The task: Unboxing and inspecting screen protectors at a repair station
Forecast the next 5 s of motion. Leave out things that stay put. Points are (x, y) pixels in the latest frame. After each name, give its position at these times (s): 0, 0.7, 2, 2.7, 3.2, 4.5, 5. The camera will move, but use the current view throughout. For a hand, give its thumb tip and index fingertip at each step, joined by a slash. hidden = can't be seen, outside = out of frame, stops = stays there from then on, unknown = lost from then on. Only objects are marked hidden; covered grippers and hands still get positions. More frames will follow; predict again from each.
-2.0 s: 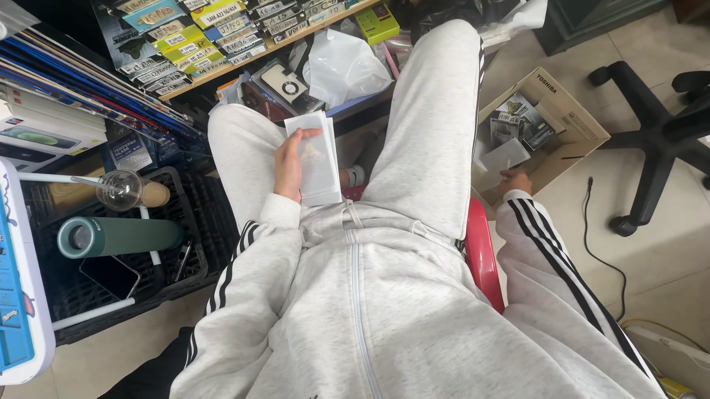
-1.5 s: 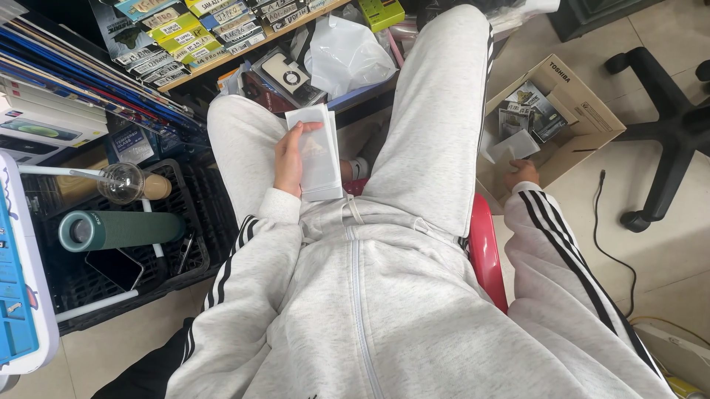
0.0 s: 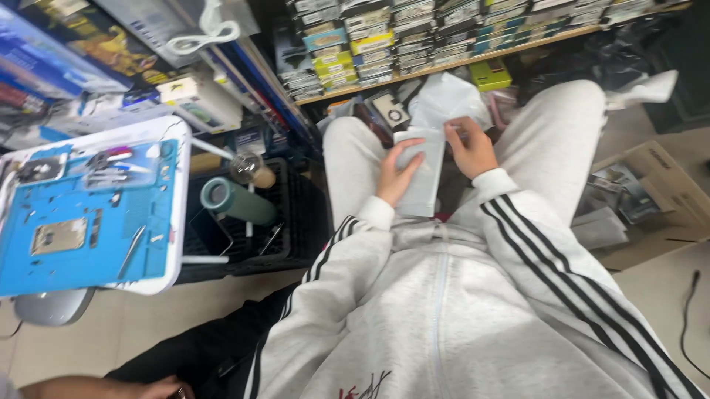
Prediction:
black screen protector with gold logo: hidden hidden (459, 121) (466, 116) (441, 136) (443, 137) (441, 132)
left hand: (422, 154)/(421, 138) (431, 152)/(425, 147) (428, 152)/(430, 155) (423, 148)/(428, 151) (420, 151)/(425, 152) (422, 153)/(427, 151) (416, 151)/(422, 148)
right hand: (448, 125)/(448, 124) (454, 130)/(452, 125) (457, 123)/(460, 128) (470, 110)/(471, 119) (448, 128)/(461, 100) stops

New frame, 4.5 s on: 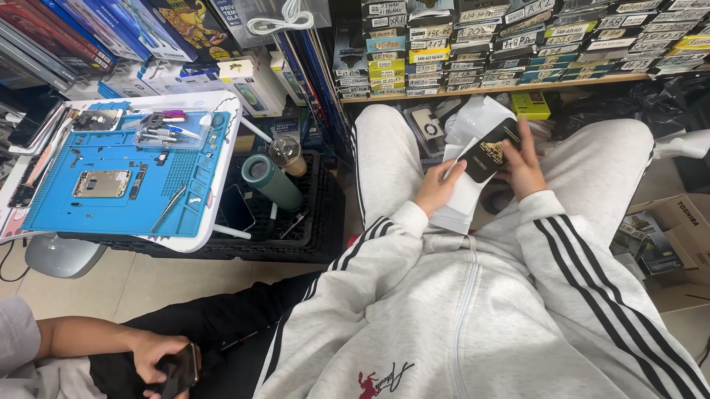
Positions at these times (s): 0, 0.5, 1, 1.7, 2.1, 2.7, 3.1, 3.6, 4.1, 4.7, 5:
black screen protector with gold logo: (490, 150) (489, 144) (487, 143) (483, 137) (482, 132) (492, 141) (494, 147) (493, 144) (473, 130) (487, 137) (492, 144)
left hand: (466, 162)/(470, 161) (462, 158)/(466, 157) (465, 157)/(466, 156) (459, 154)/(464, 153) (455, 154)/(462, 152) (461, 159)/(468, 158) (467, 159)/(473, 160) (467, 158)/(471, 155) (449, 151)/(458, 154) (458, 155)/(465, 158) (465, 157)/(471, 160)
right hand: (502, 141)/(515, 119) (502, 142)/(515, 117) (501, 139)/(513, 116) (505, 137)/(509, 117) (467, 165)/(455, 153) (470, 165)/(459, 149) (493, 145)/(493, 127) (510, 137)/(522, 114) (470, 166)/(456, 161) (479, 154)/(469, 141) (502, 138)/(502, 119)

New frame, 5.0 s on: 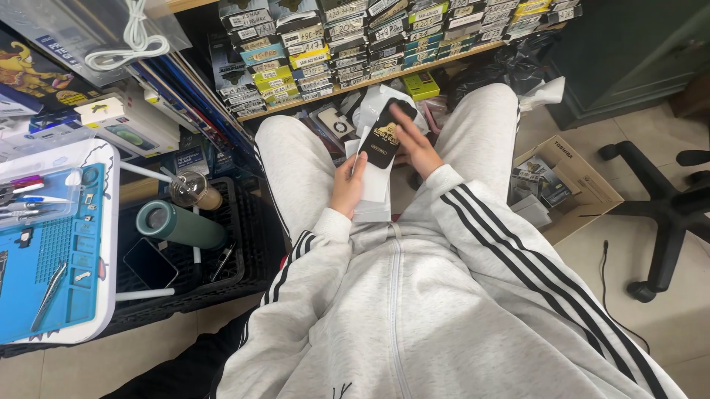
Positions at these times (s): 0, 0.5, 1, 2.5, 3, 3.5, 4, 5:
black screen protector with gold logo: (387, 133) (385, 131) (387, 132) (387, 135) (368, 127) (384, 134) stops
left hand: (367, 152)/(374, 152) (362, 152)/(371, 150) (365, 152)/(375, 159) (365, 152)/(370, 148) (353, 150)/(363, 153) (364, 152)/(374, 157) stops
right hand: (393, 126)/(390, 108) (372, 152)/(359, 147) (375, 152)/(364, 142) (401, 125)/(403, 105) (370, 161)/(358, 158) (401, 125)/(399, 108) (371, 155)/(359, 144) (398, 130)/(406, 103)

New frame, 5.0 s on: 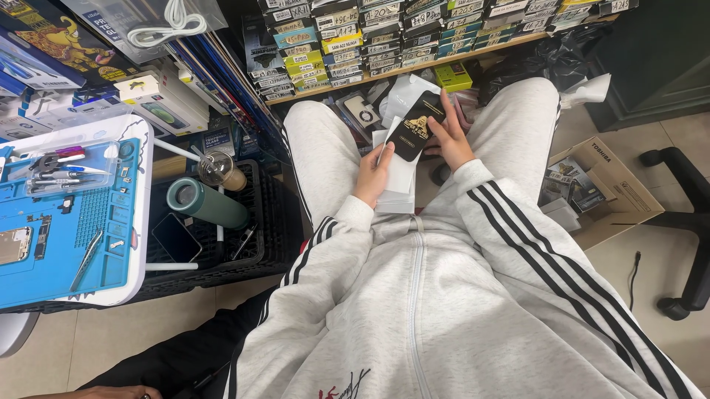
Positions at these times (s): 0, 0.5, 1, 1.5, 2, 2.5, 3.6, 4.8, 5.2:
black screen protector with gold logo: (417, 125) (400, 114) (412, 118) (421, 128) (420, 130) (418, 128) (404, 118) (410, 120) (413, 122)
left hand: (393, 141)/(402, 148) (380, 140)/(388, 140) (386, 141)/(394, 140) (398, 144)/(405, 145) (398, 145)/(406, 151) (395, 144)/(396, 139) stops
right hand: (429, 119)/(439, 91) (403, 141)/(390, 138) (398, 148)/(391, 129) (420, 125)/(430, 100) (424, 119)/(433, 88) (416, 128)/(412, 108) (395, 153)/(383, 143) (424, 121)/(422, 98) (401, 152)/(386, 136)

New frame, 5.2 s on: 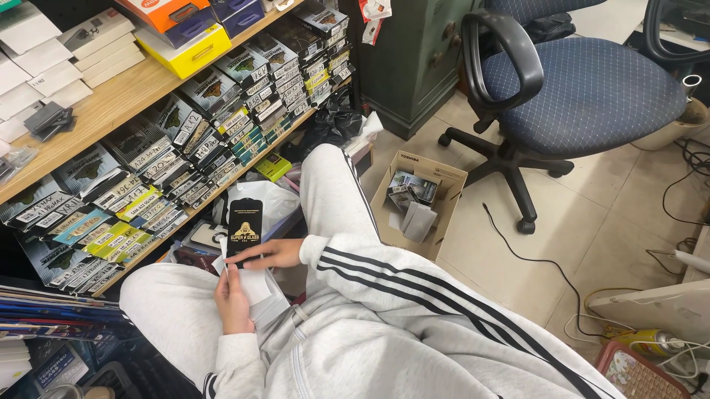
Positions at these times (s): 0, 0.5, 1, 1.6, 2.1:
black screen protector with gold logo: (244, 232) (250, 234) (253, 238) (260, 208) (265, 203)
left hand: (232, 265)/(240, 256) (236, 265)/(242, 257) (241, 261)/(249, 255) (255, 260)/(261, 257) (252, 261)/(259, 261)
right hand: (246, 264)/(227, 258) (257, 216)/(261, 200) (251, 237)/(251, 236) (264, 210)/(264, 210) (269, 203)/(270, 206)

